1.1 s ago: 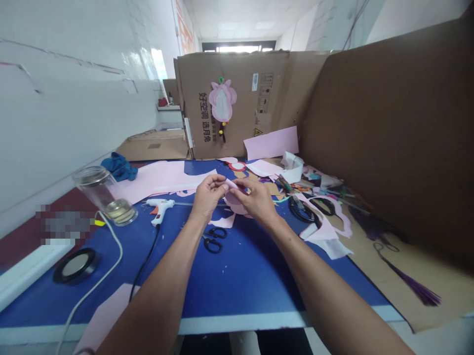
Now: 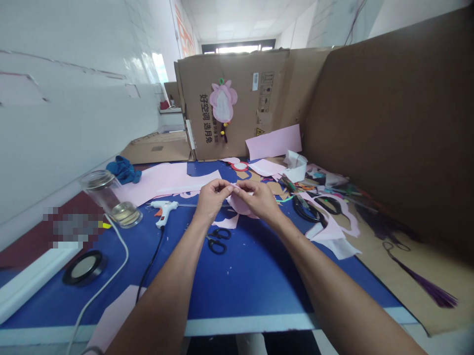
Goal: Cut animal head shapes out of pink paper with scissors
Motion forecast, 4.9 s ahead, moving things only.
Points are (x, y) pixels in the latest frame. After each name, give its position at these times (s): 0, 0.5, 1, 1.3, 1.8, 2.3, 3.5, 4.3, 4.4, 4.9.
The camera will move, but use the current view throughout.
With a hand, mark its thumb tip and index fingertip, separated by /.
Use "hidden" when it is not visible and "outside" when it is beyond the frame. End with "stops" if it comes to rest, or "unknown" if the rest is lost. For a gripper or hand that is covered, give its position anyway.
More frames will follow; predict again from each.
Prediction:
left hand: (234, 187)/(232, 188) (234, 187)/(233, 188) (235, 189)/(234, 190) (234, 190)/(233, 192) (235, 189)/(234, 192) (232, 189)/(230, 192) (234, 182)/(230, 194) (236, 198)/(235, 198) (238, 199)/(236, 200) (239, 193)/(234, 198)
right hand: (234, 189)/(233, 191) (234, 189)/(235, 195) (232, 191)/(235, 199) (231, 192)/(234, 201) (233, 191)/(236, 200) (235, 192)/(238, 201) (241, 189)/(241, 195) (236, 192)/(234, 187) (235, 195)/(235, 195) (240, 188)/(243, 189)

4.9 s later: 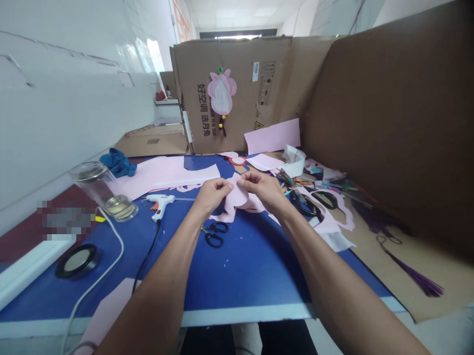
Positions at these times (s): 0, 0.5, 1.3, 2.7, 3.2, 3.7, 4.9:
pink paper animal head cutout: (236, 195) (237, 193) (238, 190) (200, 164) (189, 166) (170, 166) (201, 168)
black-handled scissors: (213, 233) (213, 233) (213, 233) (213, 233) (209, 233) (227, 187) (238, 189)
left hand: (236, 187)/(232, 192) (234, 189)/(231, 195) (228, 184)/(226, 188) (215, 171)/(212, 176) (205, 170)/(201, 175) (188, 167)/(186, 170) (217, 172)/(213, 175)
right hand: (237, 182)/(241, 183) (240, 181)/(243, 182) (244, 179)/(245, 180) (227, 190)/(232, 195) (215, 238)/(212, 230) (230, 195)/(228, 186) (231, 191)/(235, 186)

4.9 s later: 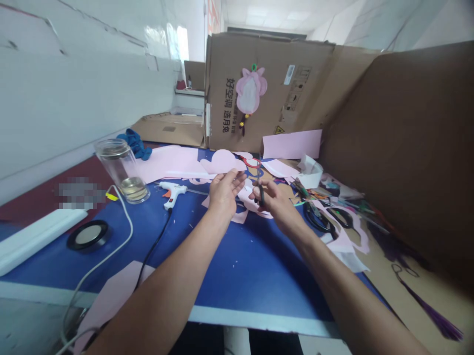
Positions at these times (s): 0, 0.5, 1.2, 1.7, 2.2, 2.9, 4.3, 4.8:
pink paper animal head cutout: (223, 163) (227, 163) (233, 164) stops
black-handled scissors: (261, 190) (257, 197) (259, 195) (256, 199) (256, 193) stops
left hand: (238, 169)/(233, 172) (243, 171)/(239, 174) (248, 172)/(245, 176) stops
right hand: (251, 191)/(254, 186) (247, 201)/(250, 196) (254, 197)/(252, 192) (246, 201)/(249, 195) (251, 199)/(251, 191) stops

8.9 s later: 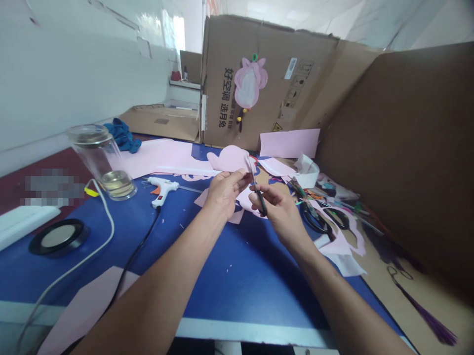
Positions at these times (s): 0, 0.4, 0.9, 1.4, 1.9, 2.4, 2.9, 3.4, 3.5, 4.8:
pink paper animal head cutout: (231, 159) (231, 160) (232, 159) (231, 159) (227, 158) (203, 149) (243, 160) (259, 173) (261, 173) (271, 168)
black-handled scissors: (257, 192) (258, 192) (258, 193) (257, 194) (253, 198) (238, 228) (239, 234) stops
left hand: (247, 170)/(245, 173) (246, 170)/(244, 173) (246, 171)/(244, 173) (246, 172)/(242, 174) (242, 169)/(238, 172) (216, 158)/(216, 160) (253, 175)/(249, 176) (267, 193)/(263, 191) (269, 190)/(263, 190) (265, 182)/(260, 177)
right hand: (248, 198)/(251, 193) (248, 197)/(250, 193) (248, 198)/(249, 193) (246, 198)/(248, 193) (242, 205)/(244, 197) (238, 239)/(233, 227) (269, 187)/(267, 179) (270, 186)/(268, 186) (269, 187)/(268, 192) (276, 184)/(277, 184)

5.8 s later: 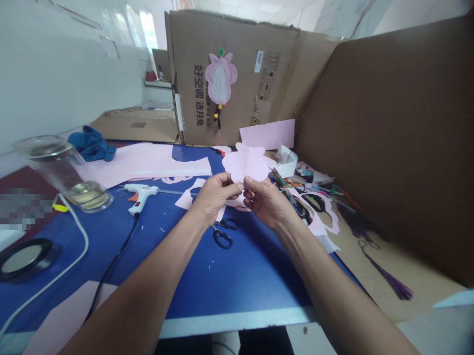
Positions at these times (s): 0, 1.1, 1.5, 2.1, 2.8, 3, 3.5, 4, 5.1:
pink paper animal head cutout: (247, 165) (211, 154) (199, 150) (166, 141) (203, 153) (201, 148) (206, 143) (208, 146) (208, 150)
black-handled scissors: (222, 232) (222, 232) (221, 231) (220, 215) (211, 207) (230, 198) (237, 193) (238, 193) (242, 192)
left hand: (248, 186)/(242, 184) (218, 165)/(212, 171) (207, 163)/(203, 168) (180, 157)/(177, 160) (210, 165)/(207, 169) (209, 161)/(205, 167) (207, 159)/(202, 166) (210, 159)/(203, 167) (216, 164)/(213, 168)
right hand: (245, 178)/(248, 183) (222, 217)/(222, 214) (225, 239)/(217, 227) (227, 224)/(218, 211) (213, 218)/(206, 203) (222, 207)/(222, 192) (235, 198)/(231, 196) (233, 200)/(230, 194) (235, 197)/(233, 192)

